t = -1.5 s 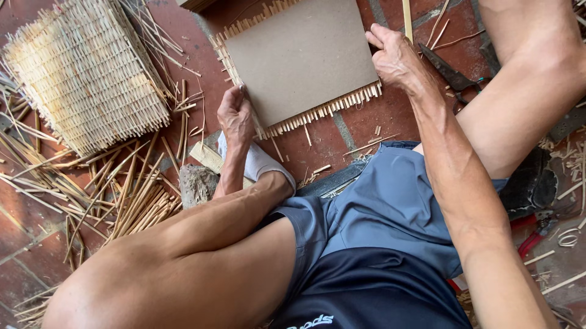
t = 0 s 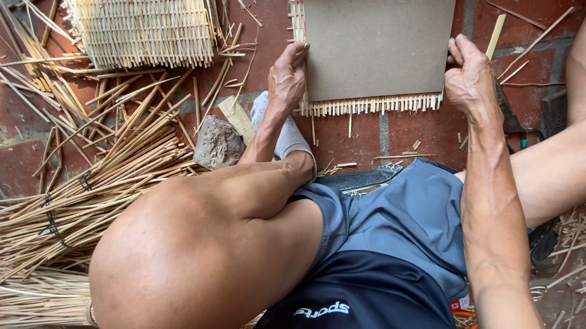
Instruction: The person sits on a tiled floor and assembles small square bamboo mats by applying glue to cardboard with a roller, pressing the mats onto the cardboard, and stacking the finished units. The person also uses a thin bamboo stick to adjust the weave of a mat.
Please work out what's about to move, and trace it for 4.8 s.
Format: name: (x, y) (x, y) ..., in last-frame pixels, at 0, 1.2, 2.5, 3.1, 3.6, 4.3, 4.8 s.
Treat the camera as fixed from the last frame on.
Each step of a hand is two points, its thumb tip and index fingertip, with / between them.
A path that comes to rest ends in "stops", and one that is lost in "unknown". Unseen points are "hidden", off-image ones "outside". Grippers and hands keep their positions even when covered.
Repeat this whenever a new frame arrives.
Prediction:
brown cardboard sheet: (377, 46) (366, 38) (364, 51) (376, 47) hidden hidden hidden
woven bamboo mat: (371, 52) (359, 41) (358, 53) (369, 50) (354, 134) (462, 113) hidden
left hand: (294, 65)/(305, 43) (291, 60)/(297, 44) (329, 84)/(336, 65) (316, 90)/(331, 68) (227, 46)/(286, 41) (284, 70)/(296, 58) unknown
right hand: (461, 79)/(460, 34) (448, 52)/(439, 49) (434, 53)/(450, 44) (435, 46)/(437, 36) (403, 211)/(385, 212) outside outside

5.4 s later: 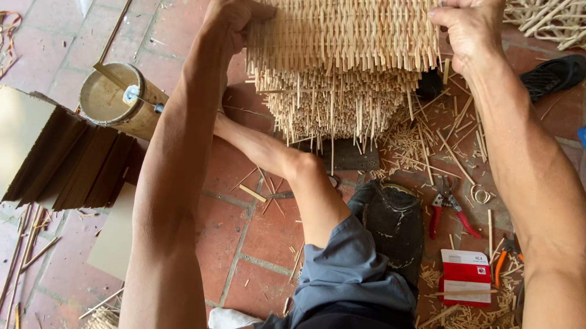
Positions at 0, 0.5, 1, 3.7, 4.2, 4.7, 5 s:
woven bamboo mat: (343, 20) (343, 23) (341, 21) (334, 19) (337, 29) (367, 2) (367, 2)
left hand: (272, 5)/(268, 6) (274, 12)/(268, 13) (271, 11)/(269, 11) (357, 36)/outside (324, 0)/outside (178, 103)/(178, 87) (167, 266)/(163, 273)
right hand: (434, 16)/(447, 3) (425, 24)/(430, 16) (422, 21)/(426, 4) unknown

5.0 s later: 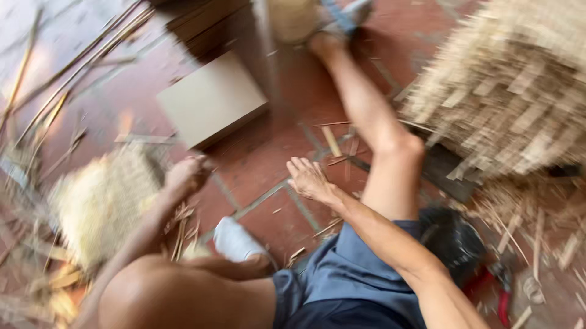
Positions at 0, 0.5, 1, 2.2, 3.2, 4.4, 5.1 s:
woven bamboo mat: (105, 206) (105, 206) (105, 206) (105, 206) (106, 188) (239, 160) (254, 163)
left hand: (218, 160)/(209, 162) (263, 205)/(239, 189) (262, 222)/(257, 201) (222, 198)/(221, 204) (78, 213)/(79, 212) (210, 192)/(210, 188) (274, 189)/(267, 172)
right hand: (292, 182)/(292, 159) (286, 203)/(288, 176) (261, 196)/(269, 186) (287, 169)/(293, 168) (296, 209)/(286, 190) (304, 136)/(295, 146) (340, 129)/(340, 125)

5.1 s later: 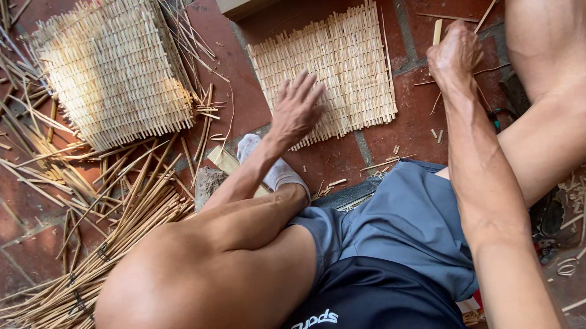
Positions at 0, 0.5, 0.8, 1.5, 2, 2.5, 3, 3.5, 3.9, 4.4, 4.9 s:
woven bamboo mat: (322, 75) (324, 84) (326, 87) (328, 88) (328, 86) (327, 88) (330, 88) (332, 87) (333, 85) (334, 82) (337, 82)
thin flat bamboo stick: (437, 37) (395, 24) (377, 14) (372, 9) (379, 9) (377, 12) (371, 0) (351, 7) (344, 1) (319, 9) (291, 14)
left hand: (325, 108)/(321, 82) (373, 123)/(374, 79) (378, 128)/(383, 85) (379, 127)/(383, 86) (382, 110)/(376, 75) (377, 107)/(375, 80) (379, 101)/(377, 72) (381, 99)/(374, 66) (380, 105)/(372, 63) (366, 109)/(354, 65) (366, 109)/(354, 64)
right hand: (448, 38)/(450, 30) outside outside outside outside outside outside outside outside outside/(322, 3) outside/(292, 6)

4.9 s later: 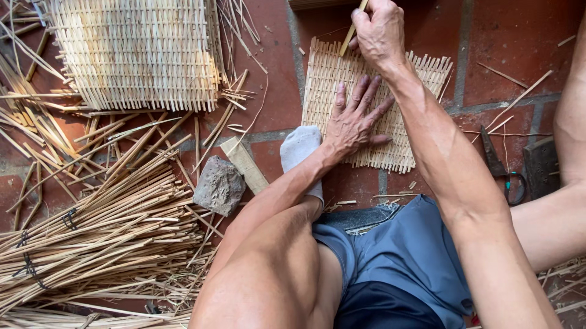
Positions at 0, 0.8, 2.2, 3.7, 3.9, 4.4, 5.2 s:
woven bamboo mat: (371, 108) (374, 106) (360, 111) (367, 110) (367, 110) (363, 102) (356, 106)
thin flat bamboo stick: (353, 28) (340, 28) (457, 43) hidden (474, 140) (471, 132) (471, 132)
left hand: (391, 142)/(393, 94) (390, 138)/(389, 94) (406, 159)/(422, 114) (343, 100)/(349, 85) (283, 101)/(284, 85) (294, 107)/(291, 85) (296, 114)/(283, 91)
right hand: (362, 4)/(355, 19) (353, 3)/(346, 19) (459, 29)/(450, 35) unknown

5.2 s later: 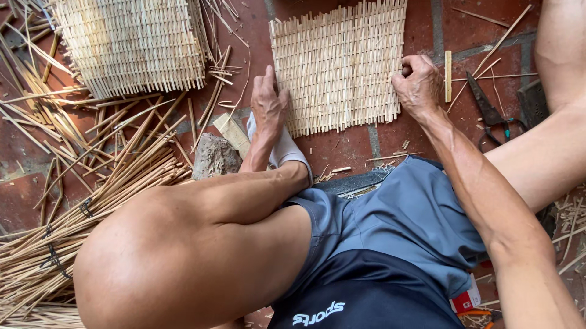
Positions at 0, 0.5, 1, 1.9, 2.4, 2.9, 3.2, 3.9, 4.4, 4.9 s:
left hand: (284, 88)/(268, 65) (283, 80)/(277, 72) (290, 103)/(283, 85) (279, 102)/(278, 95) (287, 105)/(282, 106) (291, 111)/(283, 107) (292, 113)/(284, 107) (291, 109)/(283, 103) stops
right hand: (402, 70)/(402, 67) (402, 66)/(402, 60) (415, 30)/(414, 16) outside outside outside outside outside outside outside

